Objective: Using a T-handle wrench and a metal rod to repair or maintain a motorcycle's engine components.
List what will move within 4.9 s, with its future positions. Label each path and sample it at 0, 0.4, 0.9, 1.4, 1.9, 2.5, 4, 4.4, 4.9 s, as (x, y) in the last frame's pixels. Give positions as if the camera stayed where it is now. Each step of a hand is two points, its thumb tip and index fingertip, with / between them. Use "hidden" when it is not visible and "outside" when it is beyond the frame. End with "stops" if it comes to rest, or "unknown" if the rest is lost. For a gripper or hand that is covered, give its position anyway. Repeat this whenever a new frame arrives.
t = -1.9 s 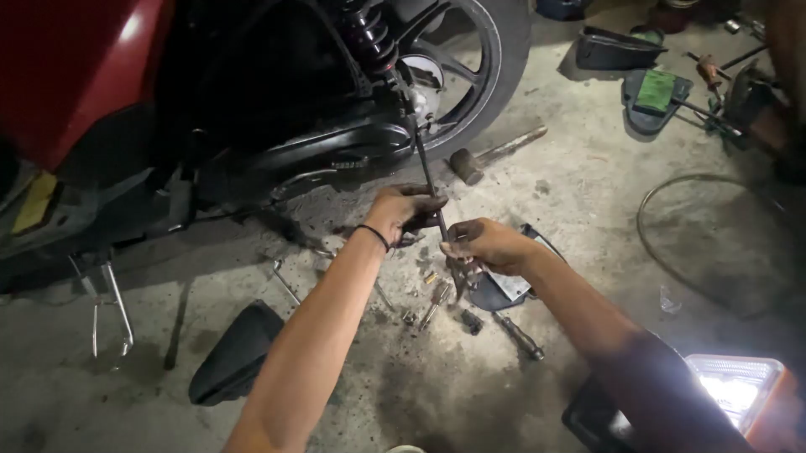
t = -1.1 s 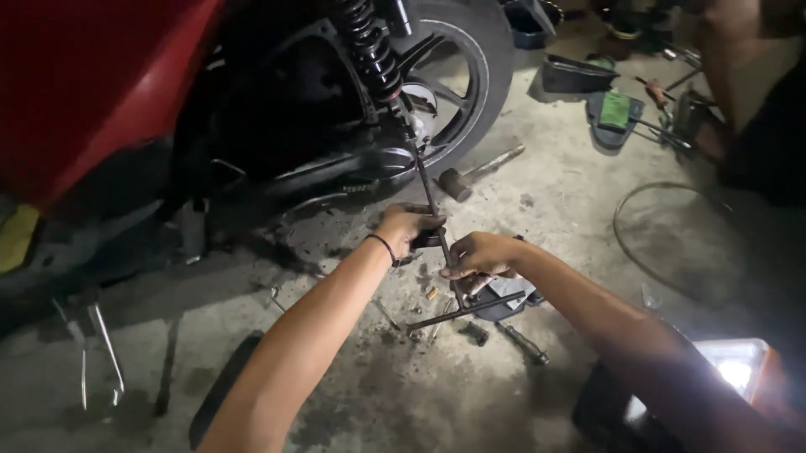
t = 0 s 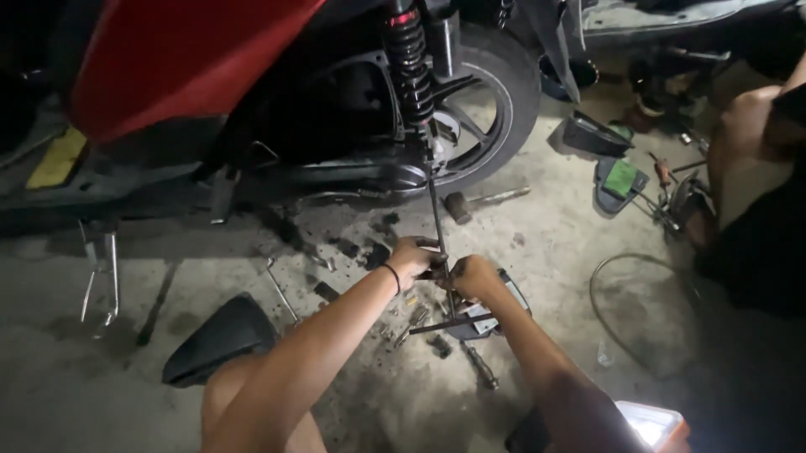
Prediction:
left hand: (444, 258)/(442, 246) (447, 262)/(443, 246) (452, 257)/(443, 246) (447, 254)/(437, 246) (463, 245)/(437, 243) (459, 244)/(446, 234) (454, 254)/(448, 247) (453, 257)/(440, 251) (447, 253)/(444, 246)
right hand: (440, 285)/(451, 281) (433, 287)/(449, 287) (437, 292)/(451, 288) (439, 285)/(439, 277) (428, 289)/(433, 283) (451, 272)/(451, 271) (458, 285)/(454, 277) (435, 287)/(442, 282) (434, 291)/(439, 285)

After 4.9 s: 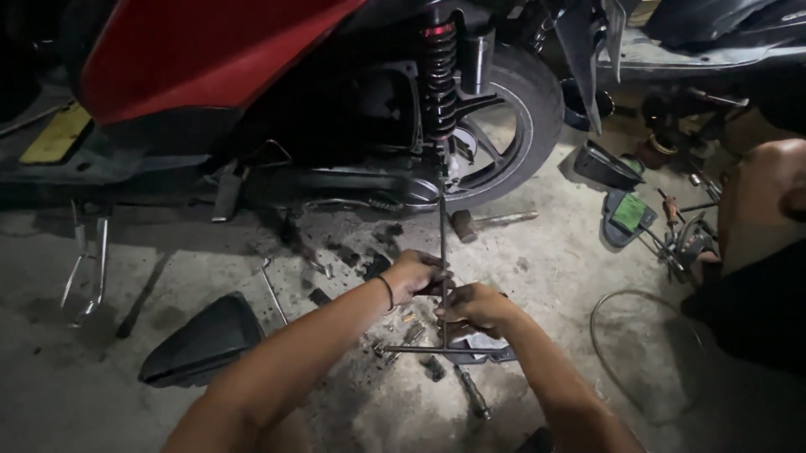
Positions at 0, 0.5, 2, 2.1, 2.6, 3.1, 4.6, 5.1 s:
right hand: (440, 311)/(445, 305) (430, 316)/(431, 314) (445, 314)/(455, 309) (446, 313)/(454, 308) (452, 306)/(449, 296) (440, 307)/(445, 303) (441, 312)/(446, 306) (438, 316)/(444, 314)

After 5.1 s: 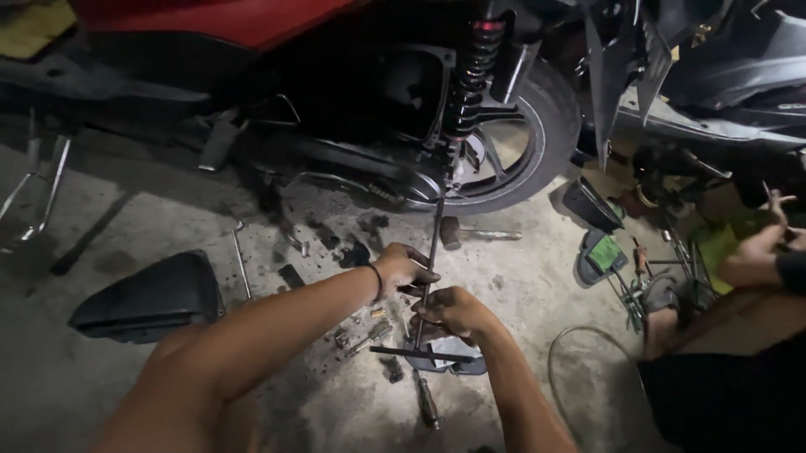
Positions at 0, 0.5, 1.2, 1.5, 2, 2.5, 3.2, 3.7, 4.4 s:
left hand: (441, 279)/(431, 266) (438, 273)/(430, 263) (438, 275)/(432, 262) (441, 275)/(434, 261) (425, 281)/(422, 275) (425, 300)/(434, 287) (421, 299)/(425, 288) (430, 291)/(425, 284) (432, 287)/(426, 275)
right hand: (412, 315)/(418, 314) (402, 312)/(412, 308) (413, 314)/(418, 307) (409, 314)/(421, 311) (416, 313)/(422, 310) (426, 310)/(435, 307) (433, 307)/(440, 304) (419, 313)/(428, 313) (416, 310)/(423, 316)

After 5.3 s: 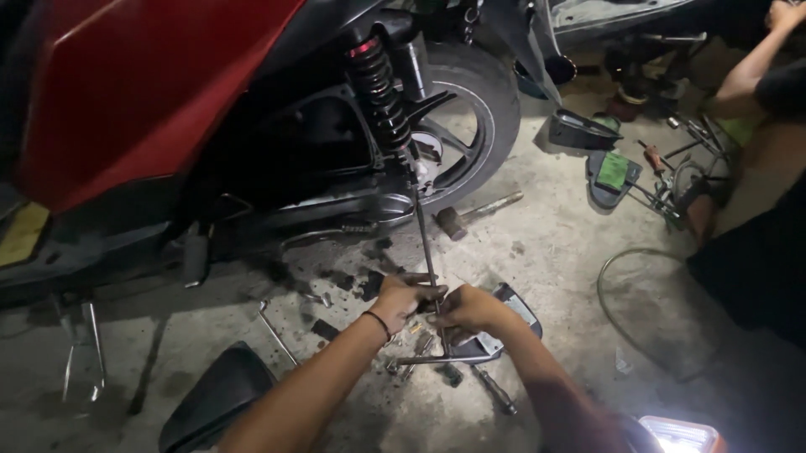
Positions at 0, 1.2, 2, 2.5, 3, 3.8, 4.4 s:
right hand: (427, 334)/(436, 328) (447, 325)/(445, 318) (432, 323)/(442, 320) stops

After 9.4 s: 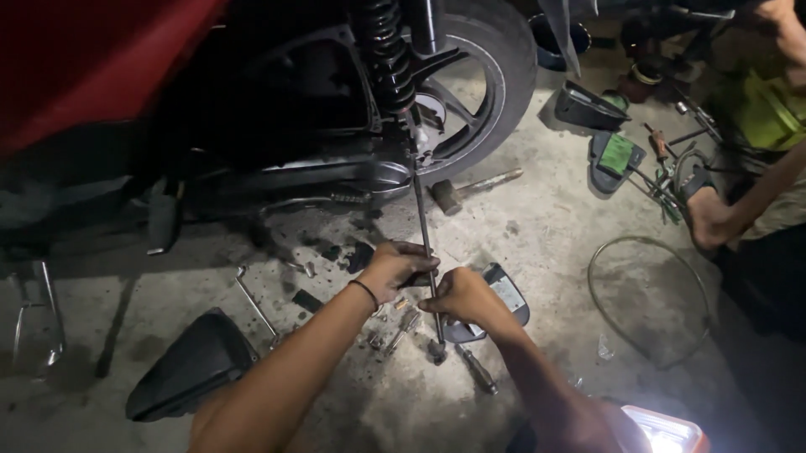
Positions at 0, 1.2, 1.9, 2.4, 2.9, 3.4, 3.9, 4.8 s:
left hand: (440, 262)/(430, 251) (435, 262)/(425, 250) (444, 260)/(430, 247) (446, 251)/(436, 253) (438, 244)/(433, 249) (437, 246)/(427, 244) (435, 244)/(430, 257) (430, 285)/(425, 276)
right hand: (425, 306)/(439, 305) (436, 294)/(436, 293) (431, 349)/(426, 293) (435, 337)/(429, 292) (444, 359)/(444, 318) (447, 355)/(442, 318) (452, 365)/(438, 312) (429, 341)/(421, 322)

